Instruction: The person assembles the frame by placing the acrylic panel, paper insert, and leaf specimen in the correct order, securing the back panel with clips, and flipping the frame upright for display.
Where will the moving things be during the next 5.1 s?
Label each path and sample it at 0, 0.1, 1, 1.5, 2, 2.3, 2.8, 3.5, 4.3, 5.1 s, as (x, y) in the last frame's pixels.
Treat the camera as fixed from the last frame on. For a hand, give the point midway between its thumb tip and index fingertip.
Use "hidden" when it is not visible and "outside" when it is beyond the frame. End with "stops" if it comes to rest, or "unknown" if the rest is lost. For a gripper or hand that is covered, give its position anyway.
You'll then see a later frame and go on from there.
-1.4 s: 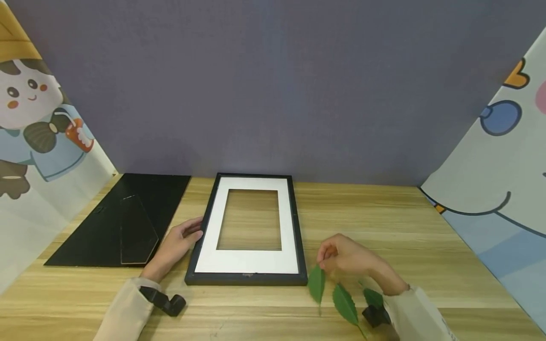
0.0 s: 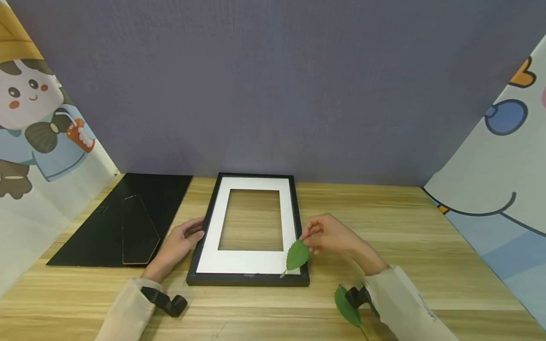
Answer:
green leaf: (298, 255) (297, 254) (279, 237) (271, 236) (267, 239) stops
right hand: (306, 245) (305, 244) (293, 235) (285, 236) (279, 239) (275, 241) (274, 244) (279, 245) (307, 251) (325, 267)

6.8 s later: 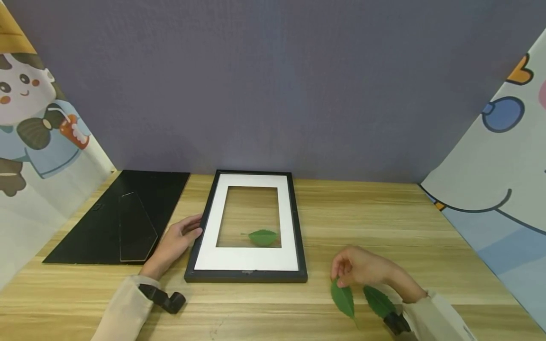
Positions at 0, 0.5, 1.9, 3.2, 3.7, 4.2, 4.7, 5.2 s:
green leaf: (342, 297) (337, 286) (304, 252) (273, 219) (270, 216) (263, 221) stops
right hand: (340, 287) (334, 275) (304, 240) (286, 215) (284, 214) (276, 223) (276, 221) (287, 222)

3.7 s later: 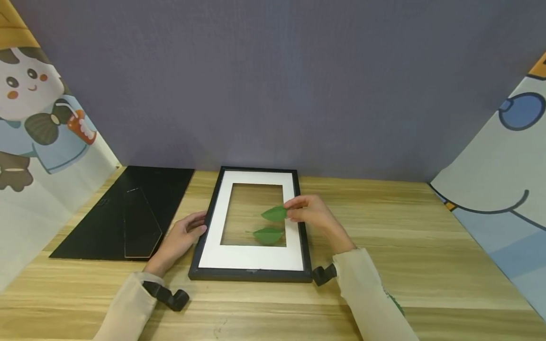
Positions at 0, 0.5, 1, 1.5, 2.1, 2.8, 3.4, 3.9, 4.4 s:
right hand: (289, 213) (281, 221) (280, 219) (291, 221) (318, 235) (347, 251) (365, 266) (373, 284) (375, 296)

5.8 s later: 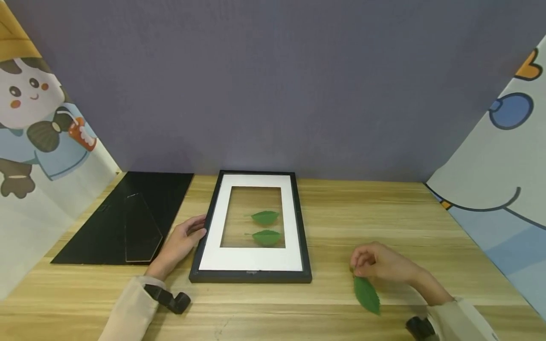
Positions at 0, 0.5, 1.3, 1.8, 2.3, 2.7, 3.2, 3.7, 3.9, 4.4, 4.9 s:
green leaf: (367, 294) (356, 284) (340, 272) (328, 262) (316, 252) (308, 244) (299, 237) (288, 229) (284, 226) (271, 215) (255, 204)
right hand: (358, 274) (348, 264) (334, 253) (323, 243) (314, 232) (307, 226) (297, 219) (288, 210) (285, 207) (275, 196) (262, 188)

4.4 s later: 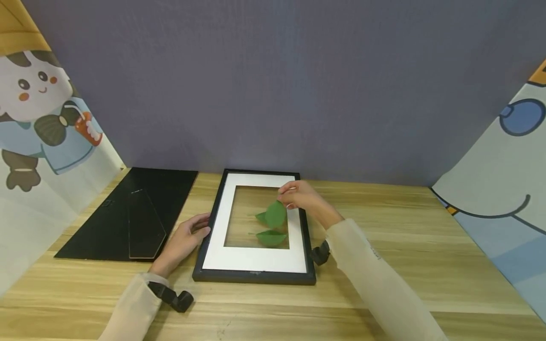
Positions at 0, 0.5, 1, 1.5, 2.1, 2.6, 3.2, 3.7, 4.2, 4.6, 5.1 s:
green leaf: (271, 238) (271, 238) (271, 238) (271, 238) (271, 238) (271, 238) (271, 240) (298, 248) (312, 252) (316, 254) (315, 256)
green leaf: (264, 219) (264, 219) (264, 219) (264, 219) (264, 219) (264, 219) (270, 219) (295, 226) (308, 229) (310, 231) (310, 233)
green leaf: (276, 215) (260, 204) (254, 196) (251, 198) (252, 200) (252, 200) (252, 200) (275, 207) (286, 209) stops
black picture frame with white mat: (258, 223) (258, 223) (258, 223) (258, 223) (258, 223) (258, 223) (258, 225) (284, 231) (297, 235) (300, 236) (299, 239)
right hand: (280, 196) (267, 188) (268, 185) (268, 189) (272, 193) (290, 198) (323, 213) (340, 227) (352, 236) (354, 245) (352, 248)

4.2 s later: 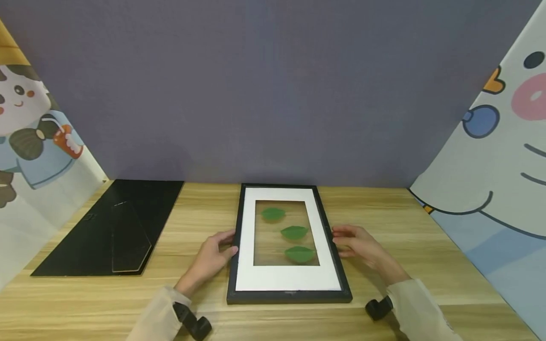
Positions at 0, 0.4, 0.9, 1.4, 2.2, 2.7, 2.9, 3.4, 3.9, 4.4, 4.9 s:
black back panel with stand: (119, 225) (119, 225) (119, 225) (119, 225) (119, 225) (124, 226) (130, 228) (145, 234) (162, 235) (173, 236) (185, 238)
left hand: (237, 241) (240, 243) (231, 241) (171, 228) (101, 226) (104, 233) (111, 236) (130, 245) (150, 247) (165, 246) (178, 250)
right hand: (336, 237) (339, 245) (337, 248) stops

